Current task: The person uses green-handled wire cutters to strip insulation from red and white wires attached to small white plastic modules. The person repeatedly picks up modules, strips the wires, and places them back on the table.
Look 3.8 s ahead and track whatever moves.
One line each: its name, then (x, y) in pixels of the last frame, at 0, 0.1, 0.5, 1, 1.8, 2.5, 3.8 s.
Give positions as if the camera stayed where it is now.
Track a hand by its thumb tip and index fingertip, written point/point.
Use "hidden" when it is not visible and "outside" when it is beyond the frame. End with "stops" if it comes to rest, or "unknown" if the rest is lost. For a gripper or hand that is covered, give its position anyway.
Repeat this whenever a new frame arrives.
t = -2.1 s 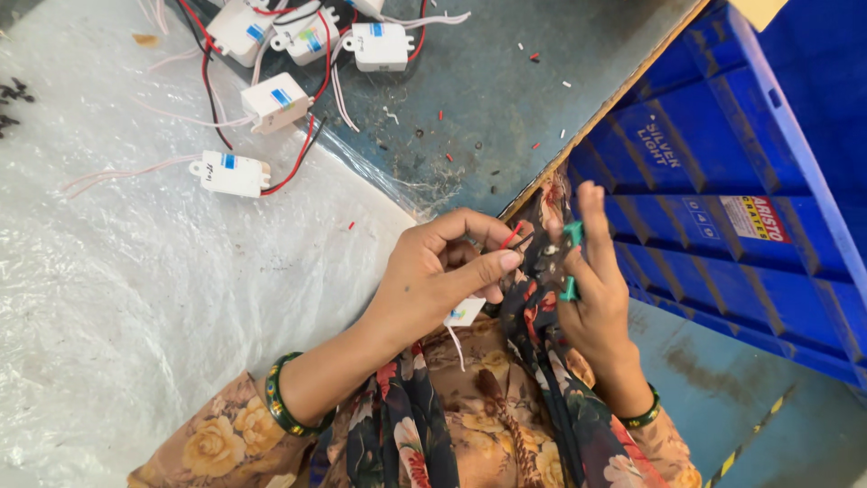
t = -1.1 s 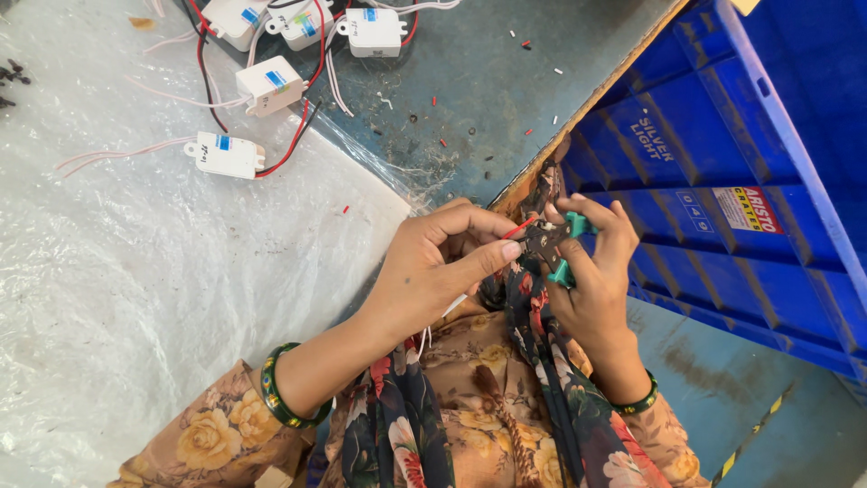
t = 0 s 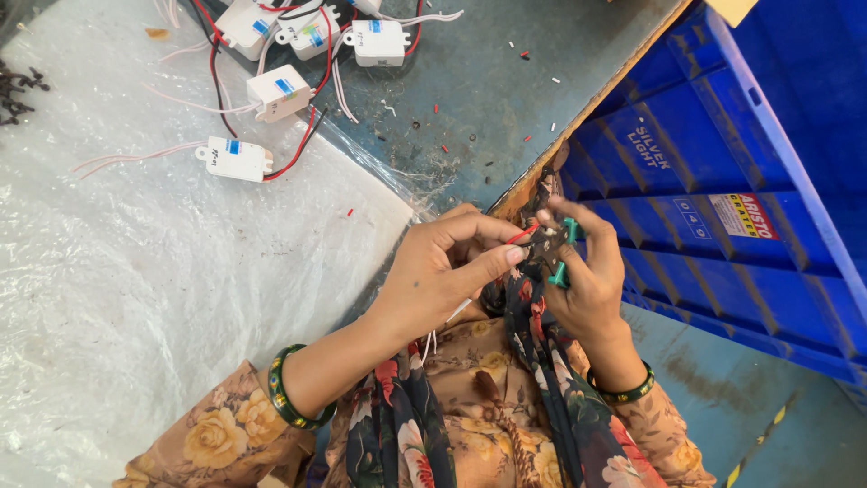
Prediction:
green-handled wire cutters: (554, 248) (554, 253) (562, 257) (550, 259) (552, 243) (544, 241) (532, 264)
white plastic module with wires: (458, 308) (458, 309) (456, 310) (456, 302) (456, 289) (457, 298) (460, 288)
left hand: (514, 258)/(523, 244) (514, 257)/(523, 243) (509, 258)/(517, 242) (511, 254)/(512, 245) (494, 235)/(507, 233) (503, 245)/(508, 239) (499, 242)/(512, 237)
right hand: (538, 248)/(543, 226) (529, 254)/(546, 239) (536, 255)/(564, 257) (527, 275)/(534, 258) (538, 254)/(532, 238) (547, 254)/(539, 242) (543, 275)/(518, 261)

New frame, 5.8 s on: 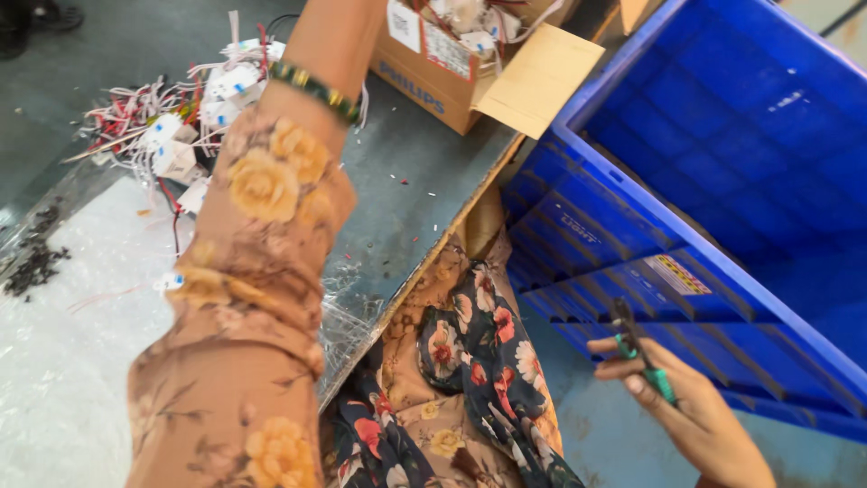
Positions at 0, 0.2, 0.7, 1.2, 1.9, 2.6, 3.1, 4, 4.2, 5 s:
green-handled wire cutters: (637, 352) (605, 326) (583, 318) (515, 279) (509, 302) (505, 328) (501, 333) (504, 333) (511, 336) (511, 337)
white plastic module with wires: hidden hidden (338, 46) (430, 356) (437, 372) (434, 378) hidden hidden hidden hidden
right hand: (626, 380)/(603, 356) (592, 349)/(571, 332) (574, 340)/(556, 335) (486, 320)/(478, 299) (467, 332)/(471, 326) (485, 337)/(490, 333) (509, 355)/(488, 336) (506, 345)/(498, 328) (509, 347)/(507, 332) (509, 347)/(508, 332)

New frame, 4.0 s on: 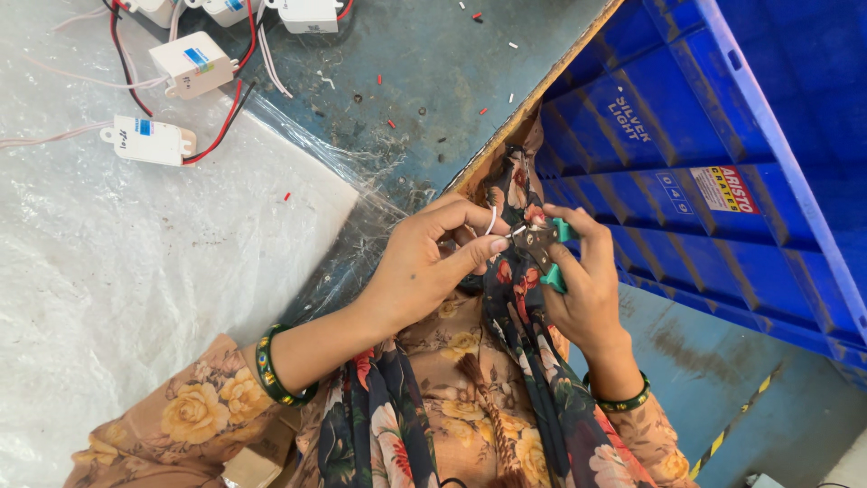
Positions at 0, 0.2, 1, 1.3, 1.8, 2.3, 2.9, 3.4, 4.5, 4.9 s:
green-handled wire cutters: (549, 249) (554, 253) (549, 253) (524, 260) (560, 232) (564, 211) (603, 205) (532, 235) (536, 241) (542, 248)
left hand: (501, 245)/(503, 233) (502, 247)/(504, 235) (502, 244)/(494, 246) (498, 235)/(496, 236) (495, 231)/(503, 234) (503, 251)/(504, 254) (501, 249)/(509, 243) (496, 241)/(498, 232) stops
right hand: (546, 263)/(545, 243) (546, 264)/(553, 250) (541, 262)/(550, 247) (510, 281)/(495, 264) (560, 260)/(511, 228) (526, 247)/(521, 239) (584, 217)/(561, 211) (534, 250)/(521, 230) (525, 249)/(530, 235) (517, 245)/(545, 244)

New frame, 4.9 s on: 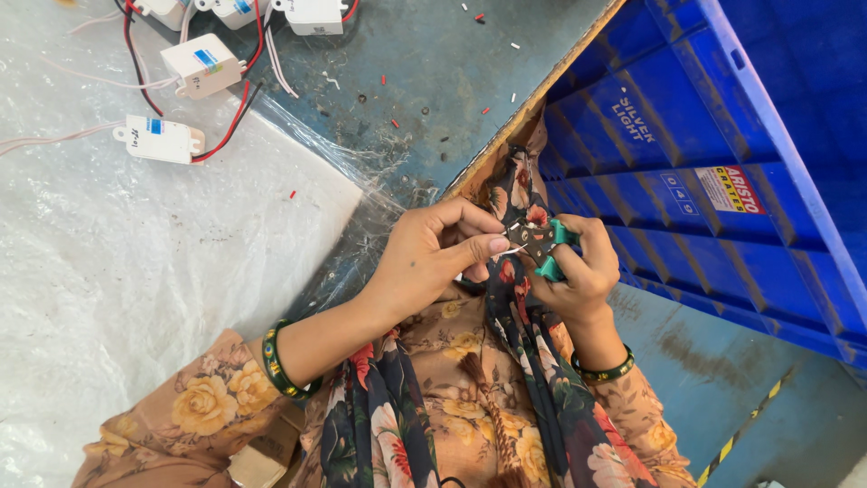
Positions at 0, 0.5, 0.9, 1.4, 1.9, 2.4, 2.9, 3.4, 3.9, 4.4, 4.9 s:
green-handled wire cutters: (545, 248) (540, 248) (523, 253) (523, 262) (525, 264) (539, 242) (530, 268) (685, 211) (564, 198) (636, 205) (522, 243)
left hand: (501, 243)/(499, 237) (498, 240)/(490, 241) (497, 237)/(488, 242) (494, 235)/(493, 247) (499, 238)/(493, 253) (500, 250)/(487, 249) (499, 252)/(503, 275) (503, 253)/(505, 274) (500, 258)/(503, 273) (489, 220)/(497, 245) (391, 135)/(417, 131)
right hand: (520, 246)/(548, 245) (516, 251)/(546, 251) (507, 271)/(503, 258) (528, 291)/(480, 264) (515, 287)/(494, 249) (541, 252)/(532, 222) (521, 287)/(507, 283) (695, 221)/(641, 194) (525, 241)/(517, 236) (608, 211)/(604, 189) (513, 242)/(483, 239)

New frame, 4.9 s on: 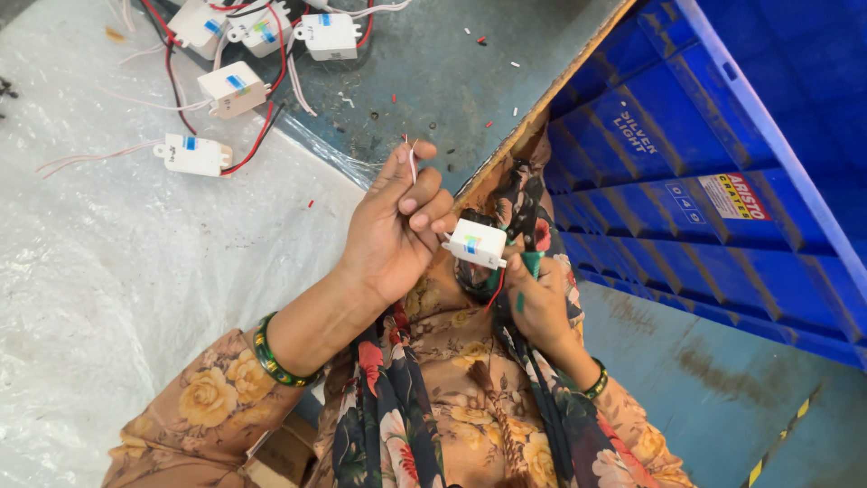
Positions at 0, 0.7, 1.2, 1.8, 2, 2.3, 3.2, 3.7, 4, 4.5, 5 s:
green-handled wire cutters: (528, 258) (657, 228) (556, 249) (558, 251) (556, 243) (572, 254) (556, 248) (551, 250) (552, 254) (564, 265) (565, 266)
white plastic module with wires: (477, 244) (537, 226) (516, 262) (494, 301) (495, 298) (488, 290) stops
left hand: (402, 157)/(425, 153) (390, 114)/(417, 120) (522, 291)/(524, 270) (520, 284)/(513, 268) (514, 276)/(508, 263) (508, 254)/(501, 246) (506, 251)/(518, 239) (508, 253)/(521, 242) (509, 254)/(520, 241) (512, 257)/(526, 249) (516, 260)/(527, 247)
right hand: (520, 257)/(491, 255) (622, 234)/(614, 237) (545, 274)/(551, 257) (531, 273)/(535, 267) (543, 263)/(538, 246) (559, 270)/(555, 271) (546, 253)/(535, 235) (547, 261)/(538, 240) (531, 260)/(537, 246) (522, 266)/(552, 260) (528, 264)/(553, 257)

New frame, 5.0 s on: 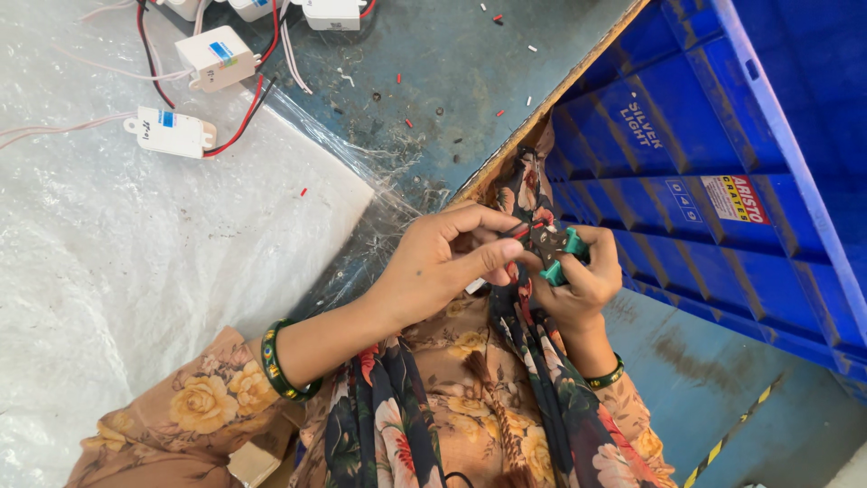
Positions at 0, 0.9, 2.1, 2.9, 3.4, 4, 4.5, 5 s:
green-handled wire cutters: (558, 252) (656, 230) (585, 221) (602, 223) (531, 235) (535, 233) (539, 234) (549, 246)
white plastic module with wires: (475, 285) (456, 278) (460, 286) stops
left hand: (512, 248)/(522, 233) (489, 222)/(501, 220) (504, 242)/(513, 244) (501, 240)/(505, 241) (500, 237)/(502, 233) stops
right hand: (519, 248)/(546, 242) (659, 239)/(624, 198) (522, 246)/(530, 235) (541, 243)/(541, 238) (535, 252)/(530, 241) (535, 240)/(532, 222) (539, 247)/(544, 234) (540, 254)/(549, 238)

